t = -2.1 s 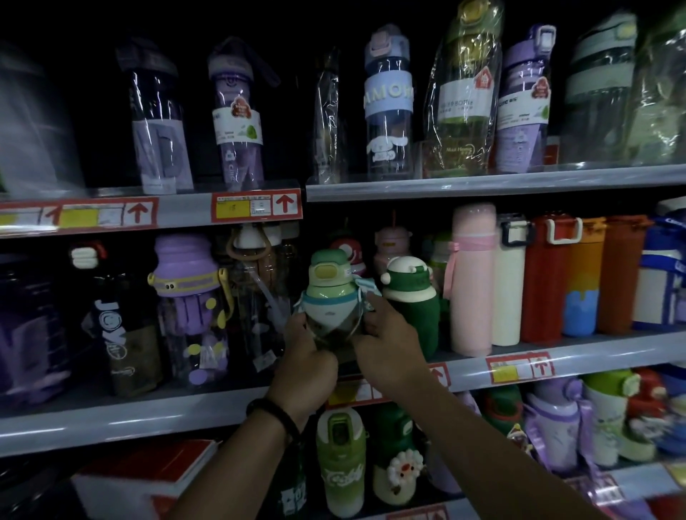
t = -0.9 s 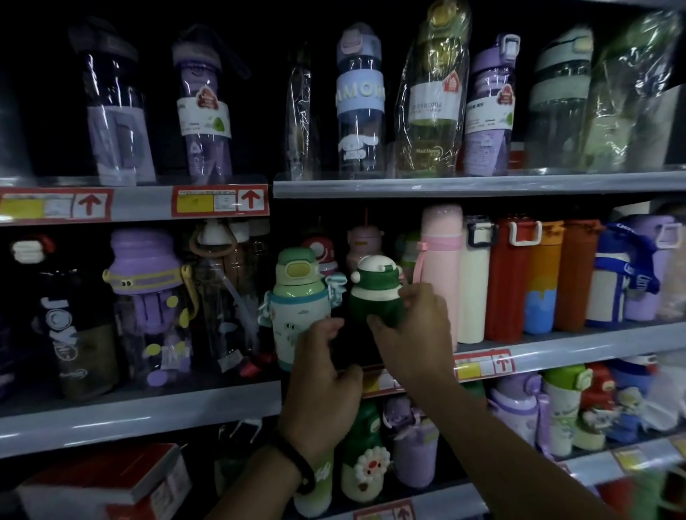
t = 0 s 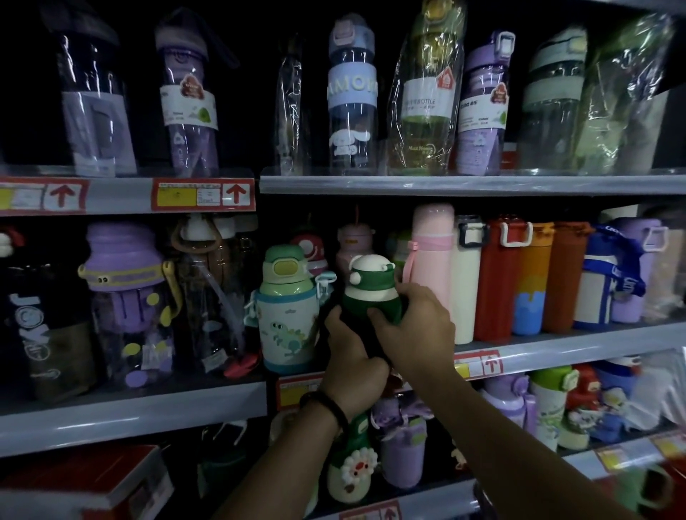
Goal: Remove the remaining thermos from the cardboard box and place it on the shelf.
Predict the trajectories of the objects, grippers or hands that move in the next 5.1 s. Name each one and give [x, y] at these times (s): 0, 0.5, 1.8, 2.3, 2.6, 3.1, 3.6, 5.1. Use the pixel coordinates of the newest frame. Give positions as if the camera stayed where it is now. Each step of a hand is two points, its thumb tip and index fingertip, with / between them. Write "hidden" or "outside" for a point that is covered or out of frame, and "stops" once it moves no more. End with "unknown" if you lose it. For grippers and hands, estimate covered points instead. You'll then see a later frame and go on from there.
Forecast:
dark green bottle with orange lettering: [371, 306] [371, 308] [355, 313] [365, 311] [365, 312] [366, 312] [364, 313] [361, 311]
left hand: [380, 360]/[346, 298] [388, 372]/[356, 313] [374, 381]/[347, 328] [378, 373]/[363, 332] [381, 371]/[362, 310] [384, 380]/[368, 316] [390, 386]/[349, 319] [441, 341]/[424, 297]
right hand: [374, 308]/[392, 288] [369, 322]/[395, 299] [389, 326]/[390, 327] [412, 327]/[406, 323] [393, 319]/[404, 316] [376, 342]/[388, 323] [370, 346]/[376, 325] [440, 320]/[442, 304]

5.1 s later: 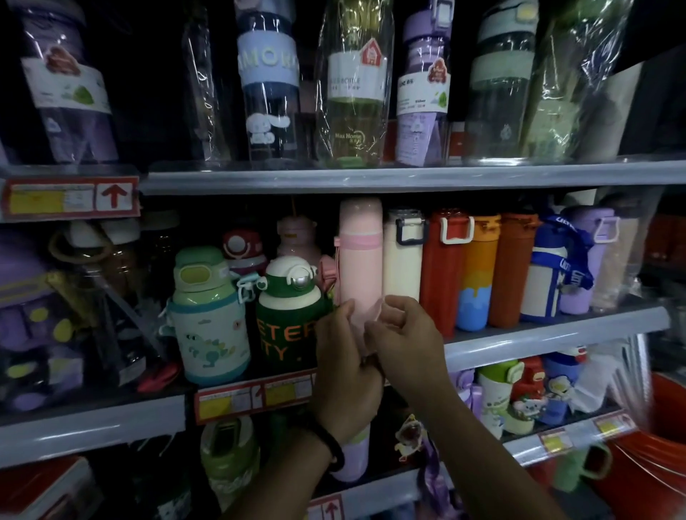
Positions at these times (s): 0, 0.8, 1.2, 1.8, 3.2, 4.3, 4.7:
left hand: [371, 347]/[355, 300] [358, 365]/[347, 310] [353, 379]/[348, 317] [373, 372]/[349, 312] [422, 311]/[402, 245] [431, 313]/[399, 235] [427, 316]/[398, 252]
right hand: [371, 325]/[376, 307] [342, 320]/[363, 308] [342, 326]/[362, 306] [352, 331]/[363, 309] [412, 259]/[433, 232] [414, 271]/[410, 243] [427, 295]/[435, 284]

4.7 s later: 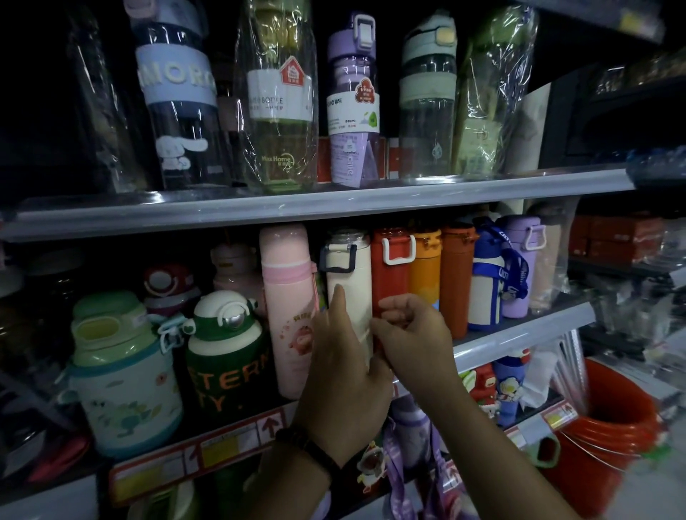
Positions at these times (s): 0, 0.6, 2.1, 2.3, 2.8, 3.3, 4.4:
left hand: [375, 344]/[339, 279] [353, 387]/[345, 321] [368, 354]/[343, 312] [329, 341]/[303, 303] [318, 338]/[274, 319] [314, 335]/[280, 325] [318, 330]/[276, 315]
right hand: [375, 319]/[381, 307] [354, 356]/[356, 334] [332, 357]/[360, 333] [334, 348]/[363, 330] [337, 347]/[364, 326] [335, 348]/[366, 326] [338, 341]/[368, 329]

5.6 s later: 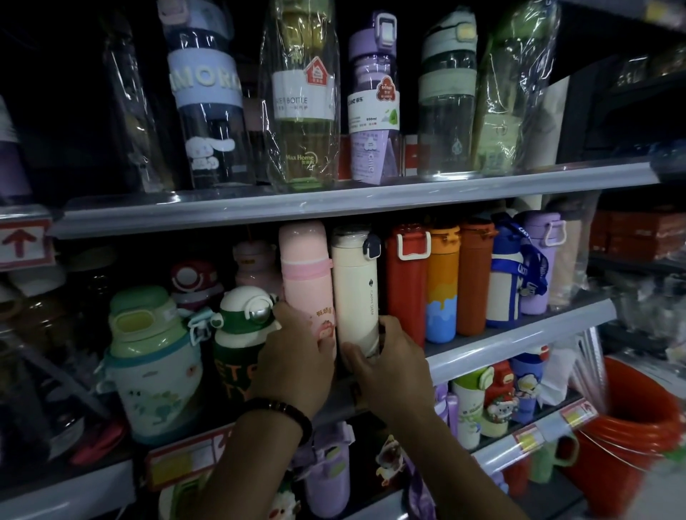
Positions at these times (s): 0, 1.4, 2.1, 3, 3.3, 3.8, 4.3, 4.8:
left hand: [330, 329]/[297, 310] [333, 347]/[299, 319] [412, 350]/[404, 299] [426, 376]/[403, 320] [414, 374]/[400, 318] [415, 376]/[400, 314] [397, 382]/[407, 309] [383, 396]/[398, 321]
right hand: [344, 342]/[370, 321] [364, 335]/[381, 321] [416, 309]/[421, 304] [410, 322]/[426, 307] [403, 321]/[420, 305] [390, 316]/[417, 300] [395, 313]/[416, 303] [387, 323]/[414, 307]

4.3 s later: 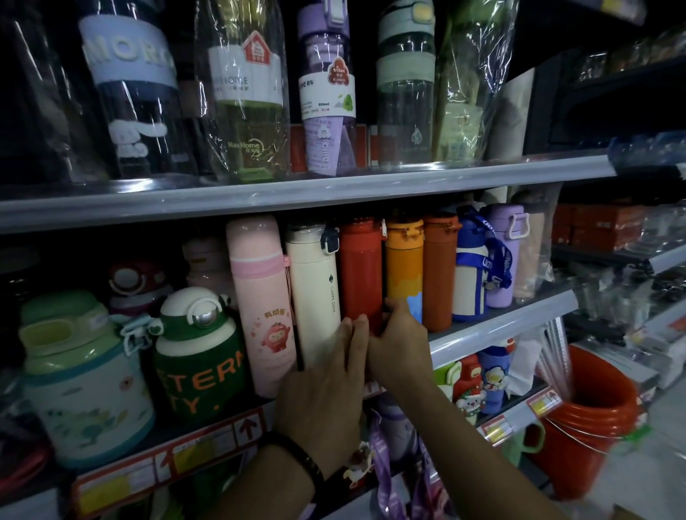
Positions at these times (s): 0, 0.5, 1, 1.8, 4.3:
orange and blue thermos: [405, 277] [405, 277] [405, 277] [405, 277] [403, 257]
left hand: [357, 384]/[366, 308] [343, 399]/[357, 320] [341, 424]/[353, 345] [345, 402]/[302, 332] [391, 401]/[361, 357]
right hand: [358, 311]/[380, 300] [349, 322]/[378, 304] [346, 328]/[375, 302] [342, 336]/[379, 308] [390, 281]/[394, 278]

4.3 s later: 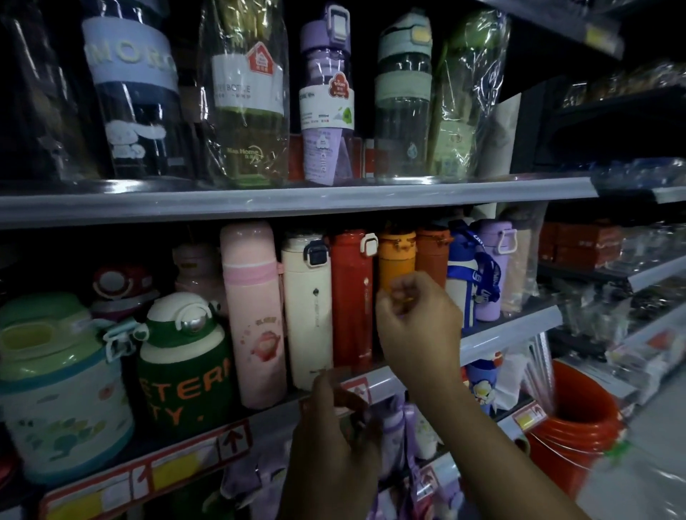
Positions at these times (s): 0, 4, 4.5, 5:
orange and blue thermos: [397, 268] [388, 294] stops
right hand: [384, 292]/[388, 288] [388, 327]/[405, 308] [385, 328]/[391, 300] [417, 308]/[427, 299]

